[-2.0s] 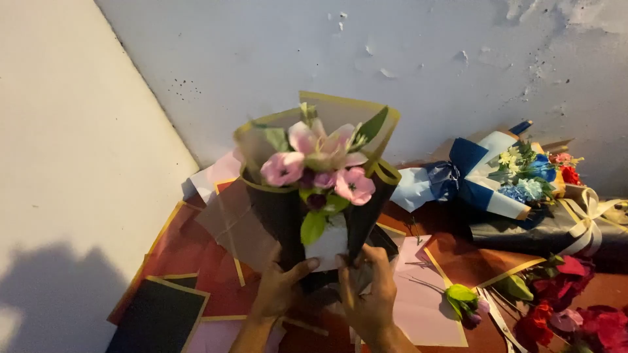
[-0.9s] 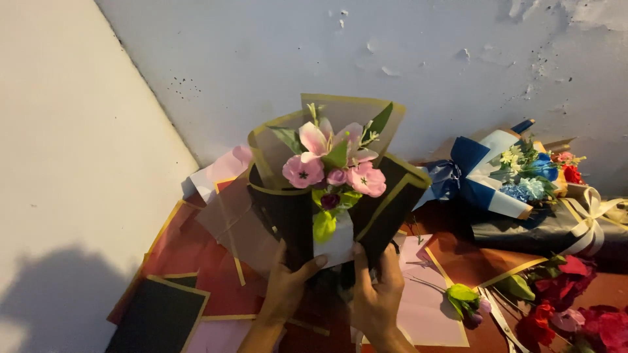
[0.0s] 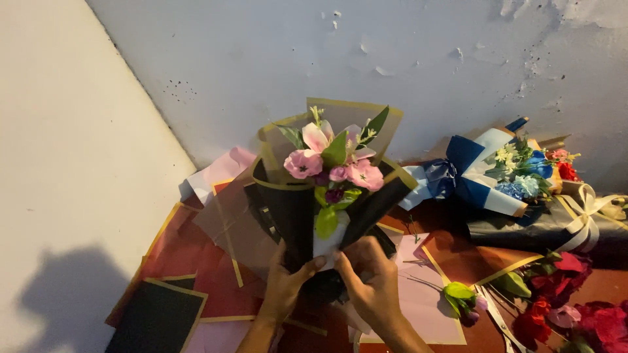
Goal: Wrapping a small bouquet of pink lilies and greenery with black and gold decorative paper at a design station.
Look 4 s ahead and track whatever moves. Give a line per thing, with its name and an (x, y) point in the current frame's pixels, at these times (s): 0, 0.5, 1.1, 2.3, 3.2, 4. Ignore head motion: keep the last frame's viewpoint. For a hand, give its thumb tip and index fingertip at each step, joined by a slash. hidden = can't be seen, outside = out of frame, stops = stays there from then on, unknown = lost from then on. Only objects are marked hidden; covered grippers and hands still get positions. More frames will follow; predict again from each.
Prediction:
pink lily bouquet on white foam base: (332, 178) (315, 176) (348, 193) (365, 198) (359, 198) (349, 191)
folded black gold-edged wrapping sheet: (381, 208) (368, 201) (403, 223) (420, 232) (418, 235) (398, 226)
folded black gold-edged wrapping sheet: (286, 216) (276, 210) (297, 227) (302, 231) (273, 228) (279, 222)
left hand: (323, 258)/(312, 225) (314, 255)/(306, 225) (331, 273)/(322, 238) (335, 278)/(315, 236) (334, 290)/(306, 261) (287, 271)/(296, 264)
right hand: (336, 255)/(345, 260) (330, 253)/(351, 243) (342, 262)/(358, 236) (365, 275)/(376, 236) (360, 281)/(374, 234) (352, 277)/(378, 234)

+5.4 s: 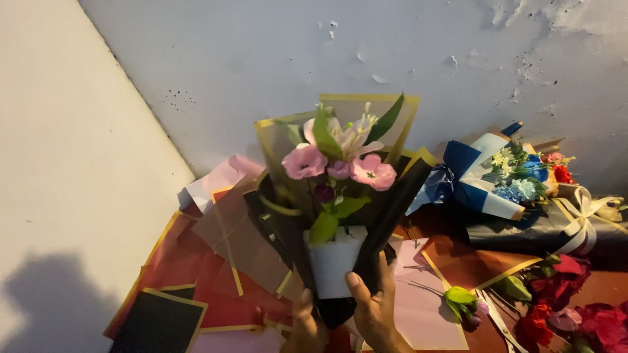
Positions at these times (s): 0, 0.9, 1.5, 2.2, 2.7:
pink lily bouquet on white foam base: (334, 186) (339, 183) (353, 184) (352, 185) (351, 190)
folded black gold-edged wrapping sheet: (392, 211) (393, 212) (411, 218) (422, 216) (413, 217)
folded black gold-edged wrapping sheet: (280, 230) (287, 223) (293, 223) (295, 226) (298, 233)
left hand: (324, 292)/(315, 294) (312, 280)/(294, 253) (323, 287)/(313, 271) (318, 279)/(294, 251) (325, 286)/(305, 262)
right hand: (352, 271)/(355, 248) (346, 271)/(353, 241) (350, 273)/(372, 239) (354, 278)/(378, 242) (370, 284)/(386, 256)

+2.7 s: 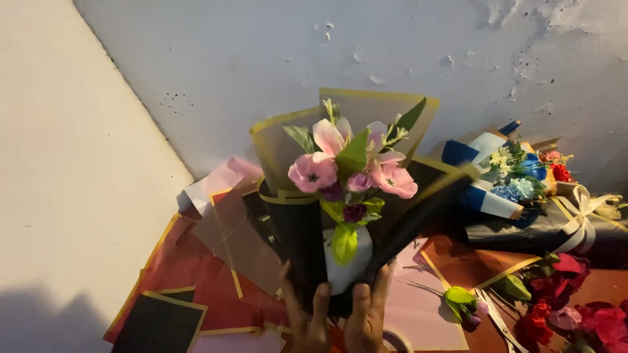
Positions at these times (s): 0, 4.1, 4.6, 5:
pink lily bouquet on white foam base: (349, 191) hidden (356, 226) (356, 215)
folded black gold-edged wrapping sheet: (296, 235) hidden (278, 256) (286, 239)

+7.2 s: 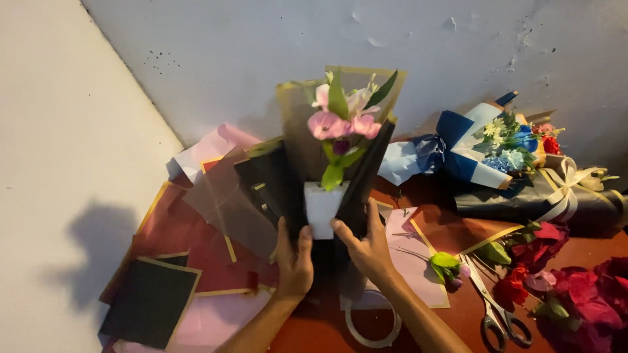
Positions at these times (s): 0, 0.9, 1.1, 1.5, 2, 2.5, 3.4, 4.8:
pink lily bouquet on white foam base: (336, 152) (313, 158) (312, 155) (301, 153) (285, 157) (322, 185) hidden hidden
folded black gold-edged wrapping sheet: (365, 181) (351, 186) (359, 176) (378, 164) (355, 170) (363, 162) (245, 155) (318, 213)
folded black gold-edged wrapping sheet: (275, 186) (254, 200) stops
left hand: (304, 231)/(283, 218) (299, 229)/(292, 196) (320, 231)/(302, 204) (310, 228)/(294, 204) (302, 223)/(288, 208) (313, 227)/(292, 203) (216, 153)/(216, 165) (309, 207)/(310, 199)
right hand: (335, 220)/(346, 202) (326, 229)/(337, 201) (330, 224)/(337, 199) (353, 214)/(350, 199) (379, 195)/(374, 197) (390, 194)/(391, 182) (205, 122)/(198, 97) (336, 254)/(332, 241)

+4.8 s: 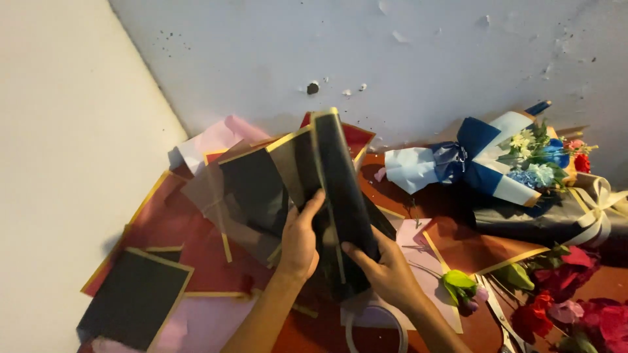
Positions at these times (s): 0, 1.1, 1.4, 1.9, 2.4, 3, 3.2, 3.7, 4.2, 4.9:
pink lily bouquet on white foam base: hidden (327, 187) (327, 187) (327, 187) (335, 191) (347, 140) (383, 158) (376, 167) (366, 164) (358, 156)
folded black gold-edged wrapping sheet: (329, 201) (353, 191) (371, 180) (363, 180) (403, 170) (441, 158) (457, 159) (459, 162) (449, 162) (468, 161)
left hand: (319, 193)/(321, 186) (355, 217)/(361, 212) (365, 224)/(366, 214) (363, 213)/(361, 215) (333, 221)/(291, 220) (353, 219)/(309, 192) (372, 231)/(334, 207) (373, 240)/(347, 203) (363, 241)/(344, 210) (348, 237)/(332, 202)
right hand: (345, 245)/(340, 232) (355, 235)/(349, 246) (374, 225)/(363, 233) (367, 239)/(368, 215) (388, 221)/(389, 213) (414, 221)/(411, 202) (411, 224)/(406, 215) (405, 228)/(392, 236) (402, 229)/(392, 240) (413, 219)/(400, 217)

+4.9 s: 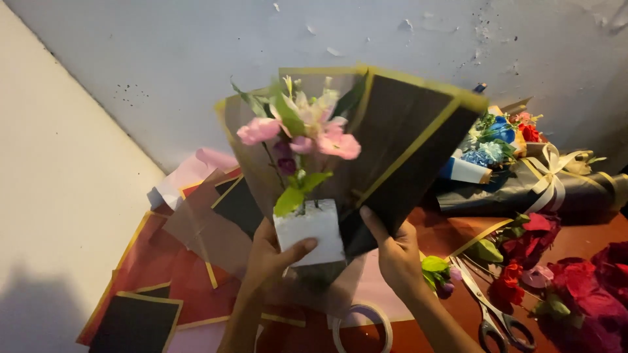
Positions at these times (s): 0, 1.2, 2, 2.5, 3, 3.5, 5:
pink lily bouquet on white foam base: (299, 167) (325, 174) (315, 180) (263, 159) (312, 168) (318, 170) (358, 206)
folded black gold-edged wrapping sheet: (402, 152) (413, 159) (377, 202) (352, 187) (384, 166) (387, 168) (429, 195)
left hand: (312, 243)/(296, 212) (320, 250)/(310, 227) (306, 252)/(302, 224) (289, 234)/(278, 210) (315, 232)/(311, 216) (323, 235)/(306, 210) (329, 260)/(320, 229)
right hand: (364, 215)/(355, 215) (362, 222)/(363, 214) (355, 242)/(360, 252) (360, 227)/(357, 234) (361, 220)/(355, 227) (364, 222)/(355, 221) (383, 203)/(387, 190)

